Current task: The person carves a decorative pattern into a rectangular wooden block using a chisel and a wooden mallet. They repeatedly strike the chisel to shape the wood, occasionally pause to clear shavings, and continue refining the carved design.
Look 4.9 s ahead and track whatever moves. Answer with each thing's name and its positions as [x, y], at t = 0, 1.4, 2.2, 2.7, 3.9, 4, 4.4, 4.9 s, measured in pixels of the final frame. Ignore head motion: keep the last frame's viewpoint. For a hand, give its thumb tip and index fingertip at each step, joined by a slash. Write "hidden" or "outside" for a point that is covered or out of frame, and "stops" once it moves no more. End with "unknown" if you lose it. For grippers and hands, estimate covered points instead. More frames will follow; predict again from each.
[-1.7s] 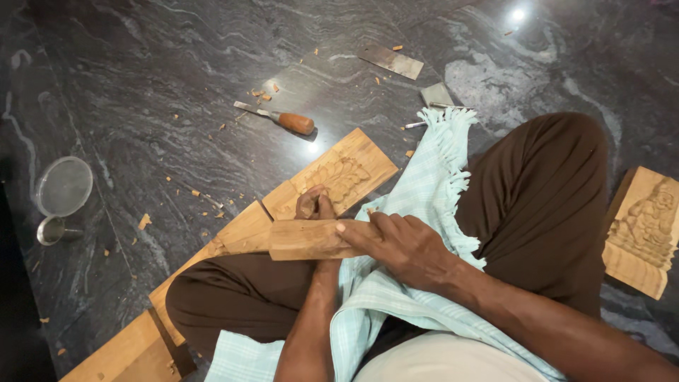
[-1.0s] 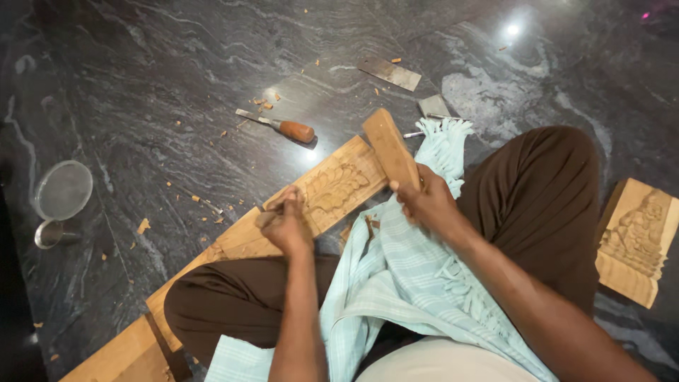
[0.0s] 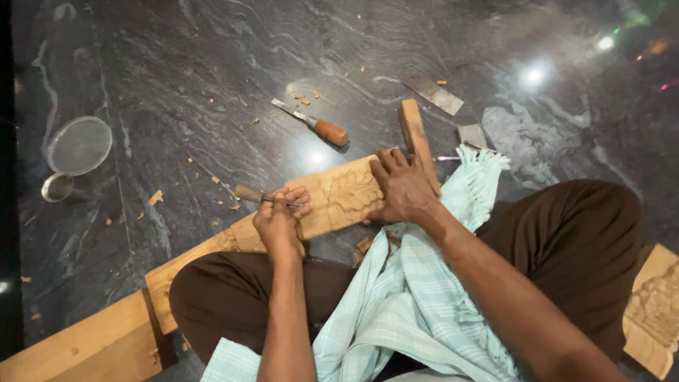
rectangular wooden mallet: [419, 145] [409, 150] [386, 122] [332, 79] [269, 90] [263, 87] [262, 89] [301, 140]
wooden block with carved leaf pattern: [345, 194] [324, 199] stops
small chisel with dull brown handle: [265, 197] [277, 176] [283, 172] [286, 168] [287, 173] [288, 172] [289, 172] [297, 174]
left hand: [279, 194]/[286, 189] [295, 176]/[296, 173] [300, 176]/[301, 173] [302, 178]/[303, 174] [302, 177]/[305, 174] [303, 178]/[305, 175] [302, 180]/[304, 174] [306, 184]/[304, 177]
right hand: [369, 220]/[374, 163] [403, 164]/[422, 148] [374, 156]/[382, 126] [335, 144]/[351, 70] [305, 141]/[296, 70] [302, 136]/[291, 66] [301, 135]/[287, 68] [336, 135]/[308, 118]

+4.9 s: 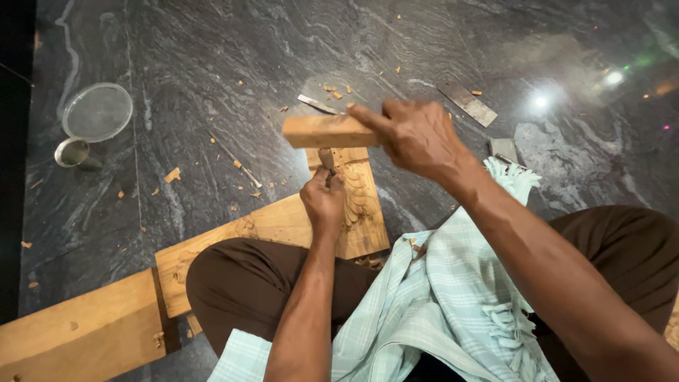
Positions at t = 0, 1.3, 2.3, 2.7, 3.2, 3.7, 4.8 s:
rectangular wooden mallet: [345, 131] [373, 93] [347, 95] [338, 112] [347, 111] [354, 102] [330, 145]
right hand: [380, 130]/[356, 109] [404, 144]/[409, 82] [385, 137]/[380, 78] [377, 139]/[361, 95] [387, 140]/[373, 92] [389, 143]/[385, 84] [366, 144]/[337, 119]

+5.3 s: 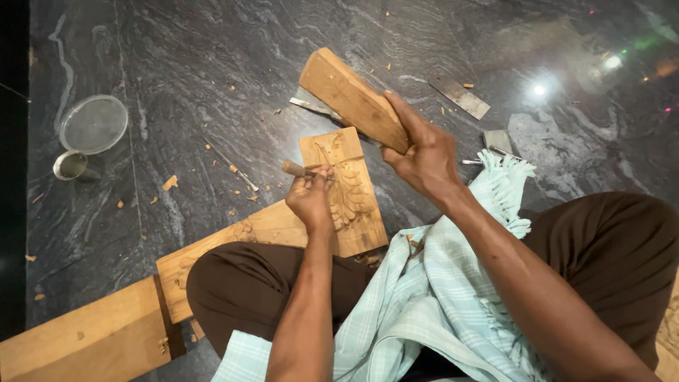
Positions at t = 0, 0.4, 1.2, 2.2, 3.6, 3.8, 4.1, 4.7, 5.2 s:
rectangular wooden mallet: [358, 102] [345, 97] [422, 140] [440, 184] stops
wooden block with carved leaf pattern: [345, 193] [345, 193] [345, 193] [345, 193] [347, 193] [346, 191] [345, 178] [311, 175] [439, 215]
small chisel with dull brown handle: [304, 172] [314, 172] [295, 172] [284, 175] [434, 179] [426, 185] [432, 178] [434, 175] hidden
left hand: [322, 170]/[319, 166] [330, 171]/[327, 166] [308, 168]/[306, 166] [301, 185]/[306, 182] [377, 212]/[314, 191] [390, 206]/[318, 183] [372, 175]/[309, 168] [312, 171]/[295, 156] [451, 242]/[380, 181]
right hand: [384, 150]/[389, 92] [378, 146]/[379, 82] [421, 180]/[433, 143] [370, 221]/[374, 197] [437, 191]/[432, 178] [430, 188]/[425, 184] [437, 185]/[430, 179] [436, 183]/[431, 171] [466, 170]/[431, 171]

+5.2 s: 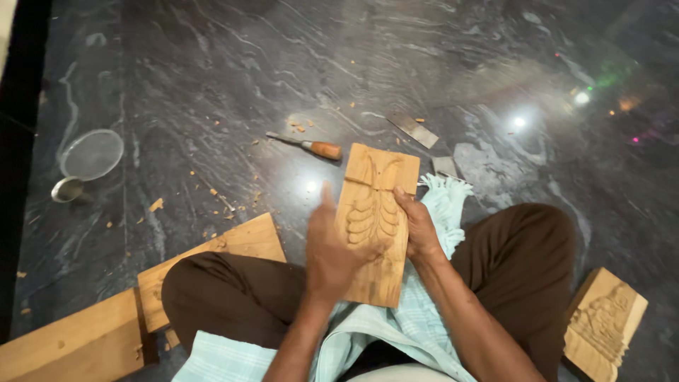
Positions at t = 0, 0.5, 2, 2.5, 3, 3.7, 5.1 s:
wooden block with carved leaf pattern: [375, 224] [340, 256] [342, 269] [344, 271] [343, 271] [343, 271] [348, 275]
small chisel with dull brown handle: hidden hidden [404, 234] [390, 207] [358, 203] [350, 207] [344, 214]
left hand: [382, 245]/[326, 195] [302, 227]/[324, 220] [313, 238]/[331, 226] [317, 238]/[336, 228] [317, 236]/[335, 227] [317, 237]/[336, 228] [330, 245]/[342, 239]
right hand: [398, 188]/[373, 190] [375, 202]/[383, 185] [402, 224]/[392, 232] [379, 219]/[373, 217] [353, 221]/[358, 214] [345, 227]/[355, 216] [342, 236]/[350, 228]

